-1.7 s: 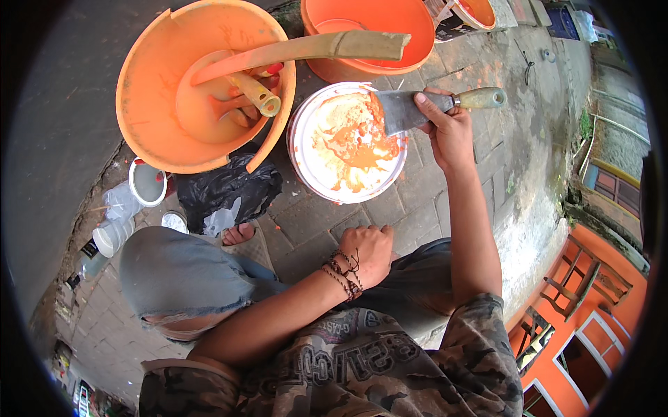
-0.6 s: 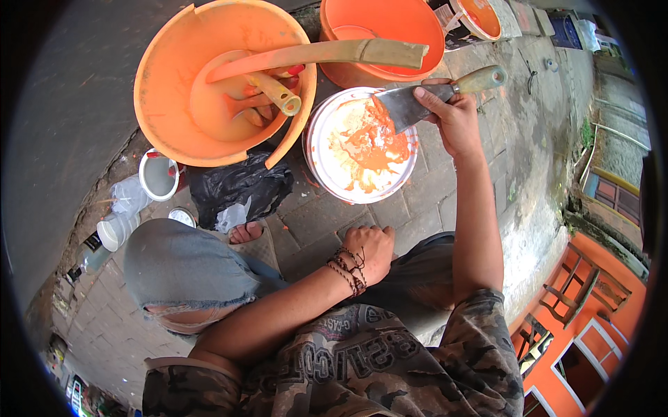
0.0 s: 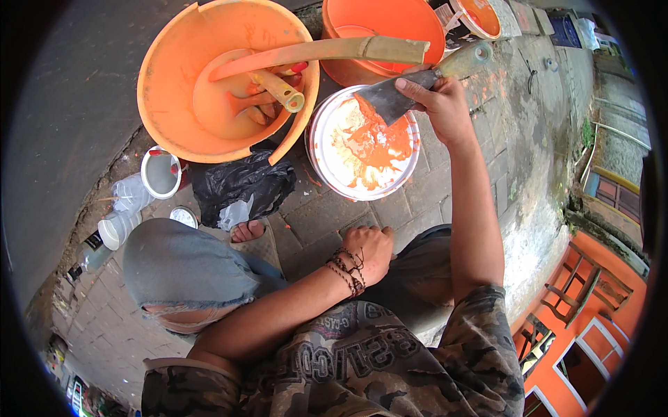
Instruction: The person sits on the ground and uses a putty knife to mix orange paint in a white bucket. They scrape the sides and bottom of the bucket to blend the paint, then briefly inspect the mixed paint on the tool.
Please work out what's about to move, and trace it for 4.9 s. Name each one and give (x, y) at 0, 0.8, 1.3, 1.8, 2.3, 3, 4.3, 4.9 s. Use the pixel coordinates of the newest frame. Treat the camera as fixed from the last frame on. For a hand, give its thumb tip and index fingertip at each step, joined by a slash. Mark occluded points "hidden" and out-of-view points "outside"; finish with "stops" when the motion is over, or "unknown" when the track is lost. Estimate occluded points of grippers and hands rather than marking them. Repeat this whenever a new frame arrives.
putty knife with wooden handle: (426, 79) (443, 110) (404, 166) (388, 178) (408, 174) (435, 154) (441, 143) (435, 133)
left hand: (397, 249)/(381, 241) (395, 255)/(379, 248) (388, 259)/(378, 247) (395, 255)/(383, 247) (398, 256)/(389, 250) (399, 256)/(387, 249) (401, 264)/(396, 250) (401, 266)/(395, 254)
right hand: (396, 85)/(398, 86) (415, 112)/(420, 106) (392, 158)/(386, 141) (385, 158)/(380, 142) (393, 154)/(392, 144) (399, 138)/(401, 128) (404, 130)/(403, 119) (404, 128)/(404, 117)

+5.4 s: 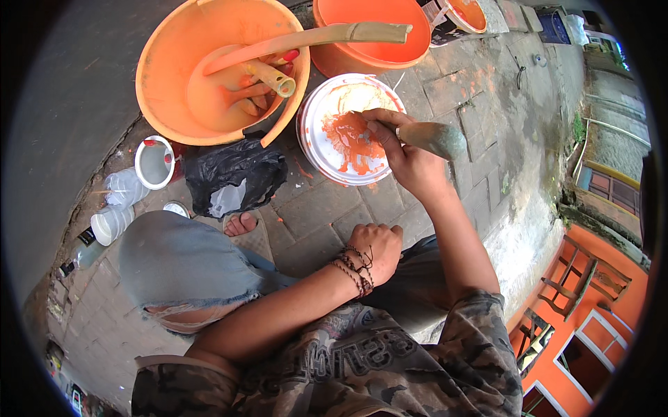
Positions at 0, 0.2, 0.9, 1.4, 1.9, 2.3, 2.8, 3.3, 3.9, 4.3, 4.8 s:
putty knife with wooden handle: (404, 132) (412, 109) (431, 126) (413, 123) (404, 131) (417, 110) (439, 141) (430, 134) (427, 144) (414, 150) (413, 144)
left hand: (395, 253)/(388, 238) (394, 254)/(388, 241) (386, 251)/(383, 244) (387, 252)/(383, 242) (390, 253)/(385, 242) (388, 247)/(382, 242) (388, 247)/(380, 241) (388, 246)/(381, 241) (387, 250)/(383, 243) stops
right hand: (380, 123)/(376, 112) (377, 109)/(372, 98) (389, 131)/(387, 119) (373, 129)/(372, 117) (370, 133)/(371, 119) (380, 111)/(376, 100) (393, 140)/(393, 128) (390, 130)/(390, 120) (394, 138)/(388, 126) (383, 142)/(379, 129) (389, 130)/(388, 120)

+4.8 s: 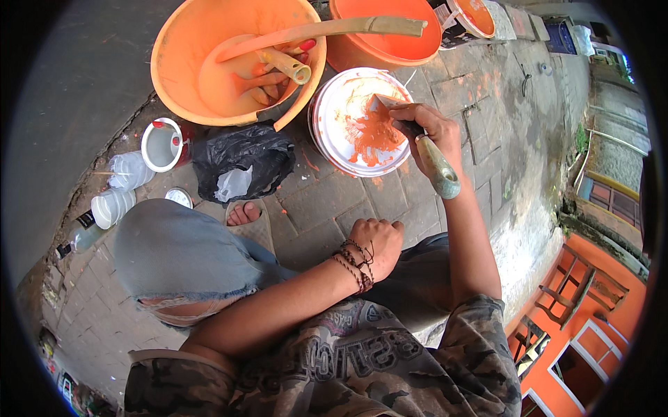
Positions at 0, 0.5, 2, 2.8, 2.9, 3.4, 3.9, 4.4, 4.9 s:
putty knife with wooden handle: (421, 138) (430, 123) (431, 113) (452, 109) (462, 107) (443, 110) (406, 117) (400, 99) (400, 100)
right hand: (398, 124)/(397, 114) (406, 112)/(405, 101) (405, 109)/(401, 102) (410, 103)/(411, 93) (420, 95)/(421, 84) (408, 104)/(408, 95) (383, 110)/(382, 100) (376, 99)/(369, 82) (378, 101)/(370, 83)

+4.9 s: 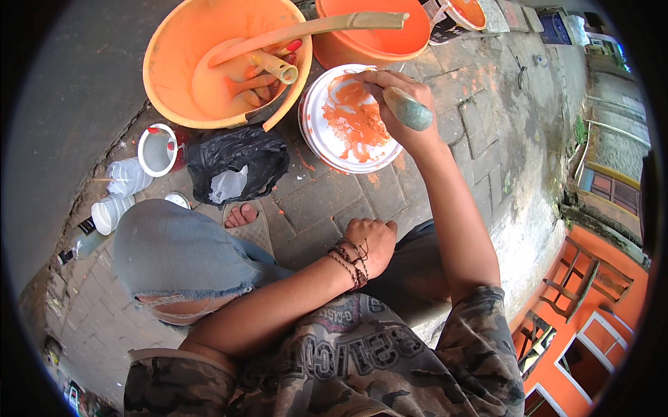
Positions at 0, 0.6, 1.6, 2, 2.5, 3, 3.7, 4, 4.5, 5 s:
putty knife with wooden handle: (389, 95) (395, 107) (394, 116) (413, 68) (381, 60) (420, 110) (419, 114) (458, 124) (453, 102) (424, 122)
right hand: (367, 97)/(358, 80) (370, 103)/(363, 88) (370, 101)/(367, 90) (388, 75)/(391, 70) (368, 76)/(362, 65) (387, 100)/(386, 93) (391, 104)/(390, 97) (403, 99)/(401, 89) (415, 93)/(412, 86) (390, 110)/(388, 99)

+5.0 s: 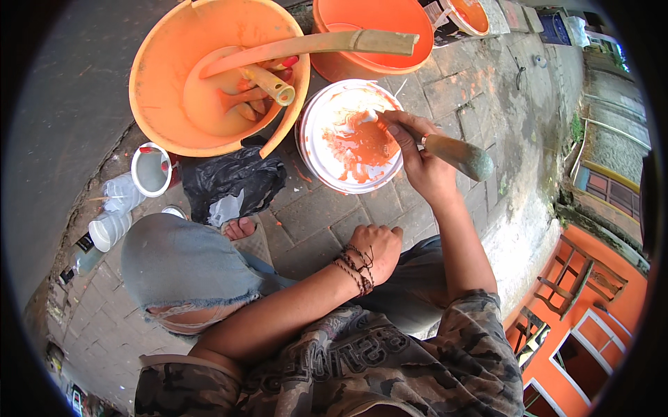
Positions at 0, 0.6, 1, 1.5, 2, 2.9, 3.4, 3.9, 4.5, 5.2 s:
putty knife with wooden handle: (426, 142) (424, 125) (385, 136) (394, 119) (416, 111) (445, 146) (401, 150) (415, 157) (421, 156) (441, 146)
left hand: (388, 253)/(387, 239) (386, 253)/(388, 241) (382, 250)/(383, 238) (381, 247)/(383, 238) (380, 248)/(382, 239) (391, 250)/(389, 246) (391, 249)/(388, 246) (389, 252)/(392, 243) (391, 251)/(391, 246) (385, 262)/(383, 261)
right hand: (392, 128)/(390, 115) (386, 116)/(386, 104) (363, 124)/(360, 111) (366, 123)/(359, 103) (386, 108)/(381, 96) (408, 135)/(407, 128) (371, 138)/(372, 127) (372, 142)/(373, 128) (378, 140)/(377, 129) (396, 127)/(395, 118)

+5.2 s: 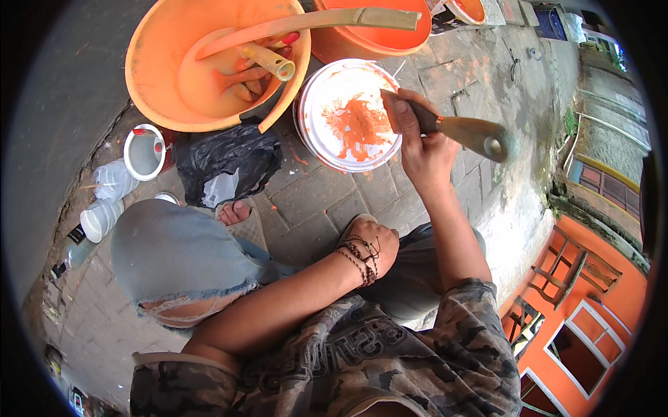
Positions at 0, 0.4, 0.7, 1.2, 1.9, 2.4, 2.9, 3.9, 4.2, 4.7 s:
putty knife with wooden handle: (439, 124) (406, 126) (390, 141) (405, 133) (411, 126) (425, 153) (418, 127) (408, 122) (429, 105) (418, 119)
left hand: (384, 245)/(381, 244) (378, 260)/(378, 242) (378, 256)/(380, 238) (385, 243)/(381, 241) (387, 241)/(384, 241) (385, 246)/(384, 242) (383, 240)/(381, 239) (379, 236)/(379, 231) (351, 163)/(329, 149) (302, 110)/(313, 113)
right hand: (395, 105)/(393, 97) (373, 130)/(362, 120) (367, 136)/(360, 126) (378, 131)/(371, 123) (379, 122)/(376, 113) (384, 141)/(380, 133) (383, 124)/(381, 115) (373, 123)/(373, 111) (398, 100)/(398, 93) (376, 114)/(377, 105)

